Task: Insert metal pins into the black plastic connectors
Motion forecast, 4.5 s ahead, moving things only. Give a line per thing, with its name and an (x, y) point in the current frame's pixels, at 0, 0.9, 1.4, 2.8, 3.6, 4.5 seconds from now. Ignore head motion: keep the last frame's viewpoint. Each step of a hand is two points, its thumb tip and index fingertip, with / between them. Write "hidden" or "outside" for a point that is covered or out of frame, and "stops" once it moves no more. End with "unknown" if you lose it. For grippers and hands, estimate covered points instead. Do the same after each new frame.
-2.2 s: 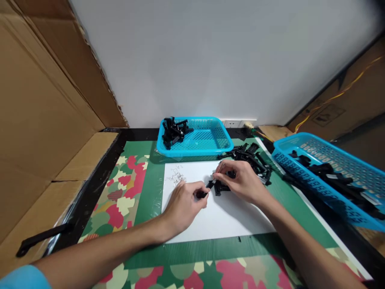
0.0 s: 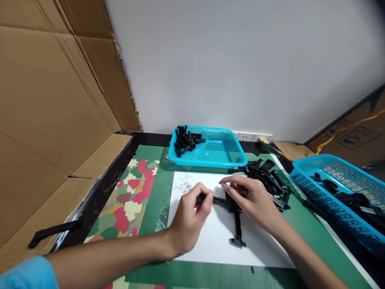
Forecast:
black plastic connector: (215, 201) (224, 226) (201, 197) (199, 194) (205, 196) (207, 193)
thin metal pin: hidden (208, 193) (215, 194) (213, 193) (217, 193) (243, 202)
left hand: (213, 194)/(213, 200) (229, 232)/(239, 217) (216, 193)/(214, 195) (214, 189)/(212, 194) (220, 192)/(216, 199) (226, 204)/(220, 192)
right hand: (226, 186)/(221, 186) (211, 195)/(209, 199) (219, 191)/(219, 182) (214, 192)/(215, 195) (221, 187)/(218, 195) (227, 193)/(227, 198)

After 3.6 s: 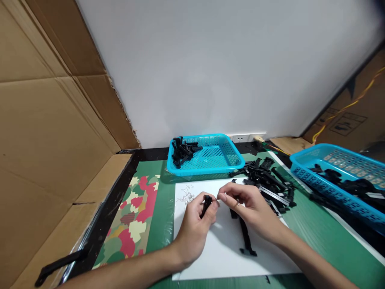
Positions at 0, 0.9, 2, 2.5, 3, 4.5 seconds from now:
black plastic connector: (206, 205) (208, 202) (219, 200) (224, 217) stops
thin metal pin: (217, 200) (243, 205) hidden (233, 200) (230, 206) (234, 212)
left hand: (219, 199)/(218, 207) (227, 210)/(221, 198) (223, 212)/(218, 222) (227, 228)/(218, 234) stops
right hand: (219, 194)/(219, 202) (226, 199)/(227, 204) (234, 193)/(238, 197) (230, 201)/(229, 206) (228, 203)/(228, 210) (227, 204)/(231, 215)

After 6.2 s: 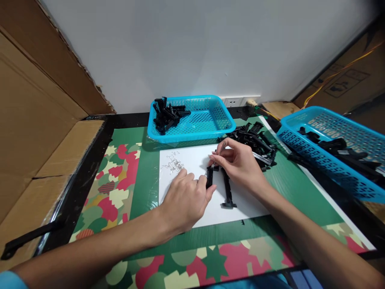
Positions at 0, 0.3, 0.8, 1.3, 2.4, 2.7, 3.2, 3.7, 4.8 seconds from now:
black plastic connector: (209, 177) (209, 177) (209, 177) (216, 181) (209, 176) stops
black plastic connector: hidden hidden hidden hidden (208, 160) (214, 183) (227, 191) (216, 190) (190, 162)
thin metal pin: hidden hidden hidden hidden hidden hidden hidden (181, 165) (208, 160)
left hand: (213, 185)/(202, 190) (213, 186)/(202, 190) (216, 188)/(203, 188) (218, 200)/(208, 184) (195, 165)/(191, 152) (216, 190)/(215, 181) (219, 207)/(223, 210) (224, 208)/(217, 198) (205, 164)/(200, 168)
right hand: (209, 154)/(219, 156) (210, 157)/(219, 157) (244, 131)/(238, 131) (218, 141)/(212, 143) (214, 155)/(221, 159) (222, 190)/(224, 188) (190, 157)/(194, 162) (184, 168)/(184, 172) (210, 162)/(208, 156)

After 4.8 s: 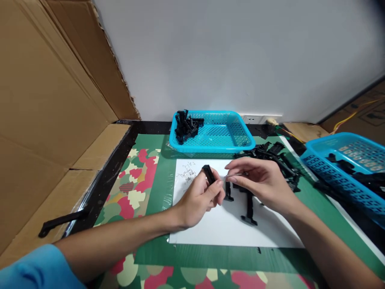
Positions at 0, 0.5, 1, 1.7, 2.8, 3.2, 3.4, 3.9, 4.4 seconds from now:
black plastic connector: (209, 175) (210, 178) (206, 174) (218, 179) (220, 187) (220, 193) (222, 194) (220, 192) (220, 191)
thin metal pin: (227, 176) (223, 185) (220, 177) (235, 169) (232, 179) (228, 182) stops
left hand: (224, 180)/(217, 183) (227, 180)/(221, 186) (221, 175)/(216, 177) (230, 187)/(211, 201) (230, 194)/(209, 205) (228, 198)/(210, 213) (226, 201)/(211, 205) (224, 201)/(211, 200) (224, 201)/(210, 202)
right hand: (229, 178)/(227, 171) (226, 185)/(227, 183) (221, 180)/(222, 182) (234, 174)/(235, 175) (230, 179)/(234, 184) (228, 183)/(230, 188) (229, 185)/(229, 188) (230, 182)/(224, 182) (229, 182)/(222, 183)

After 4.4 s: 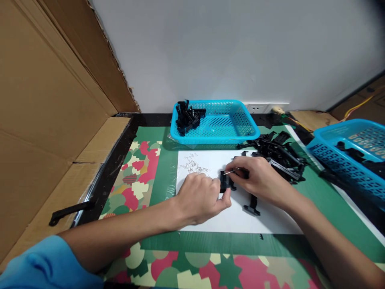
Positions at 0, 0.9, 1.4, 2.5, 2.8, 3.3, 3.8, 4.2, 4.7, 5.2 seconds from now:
black plastic connector: (223, 181) (222, 181) (221, 181) (223, 181) (222, 182) (221, 180) (231, 180) (238, 175) hidden hidden
left hand: (226, 191)/(213, 192) (224, 188)/(212, 192) (224, 188)/(213, 191) (224, 189)/(212, 192) (224, 188)/(211, 192) (223, 188)/(211, 191) (232, 190)/(223, 177) (226, 187)/(229, 171) (243, 229)/(249, 222) (241, 225)/(251, 204)
right hand: (232, 172)/(225, 173) (231, 176)/(231, 180) (233, 168)/(226, 173) (225, 160)/(231, 166) (225, 160)/(233, 167) (225, 162)/(231, 168) (237, 164)/(232, 164) (249, 169)/(244, 172) (264, 134)/(260, 133) (202, 125)/(197, 118)

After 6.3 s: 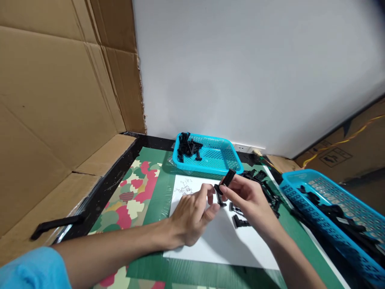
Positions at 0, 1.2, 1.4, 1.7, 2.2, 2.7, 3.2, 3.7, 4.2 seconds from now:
long black T-ended connector: (242, 222) (238, 251) (240, 249) (235, 248) (209, 204) (201, 182) (200, 187) (205, 190) (204, 188)
thin metal pin: hidden hidden (204, 189) (204, 188) (216, 188) (210, 191) (213, 191) (213, 194) (211, 191)
left hand: (219, 203)/(215, 200) (222, 245)/(232, 245) (231, 256)/(232, 248) (230, 259)/(222, 251) (216, 204)/(202, 218) (202, 182)/(202, 193) (208, 186)/(205, 191) (213, 190)/(209, 197) (211, 187)/(208, 193)
right hand: (221, 186)/(225, 194) (205, 195)/(206, 200) (205, 195)/(207, 201) (204, 196)/(205, 199) (212, 190)/(211, 194) (210, 189)/(214, 190) (212, 189)/(218, 189) (215, 191)/(214, 198) (211, 193)/(210, 197)

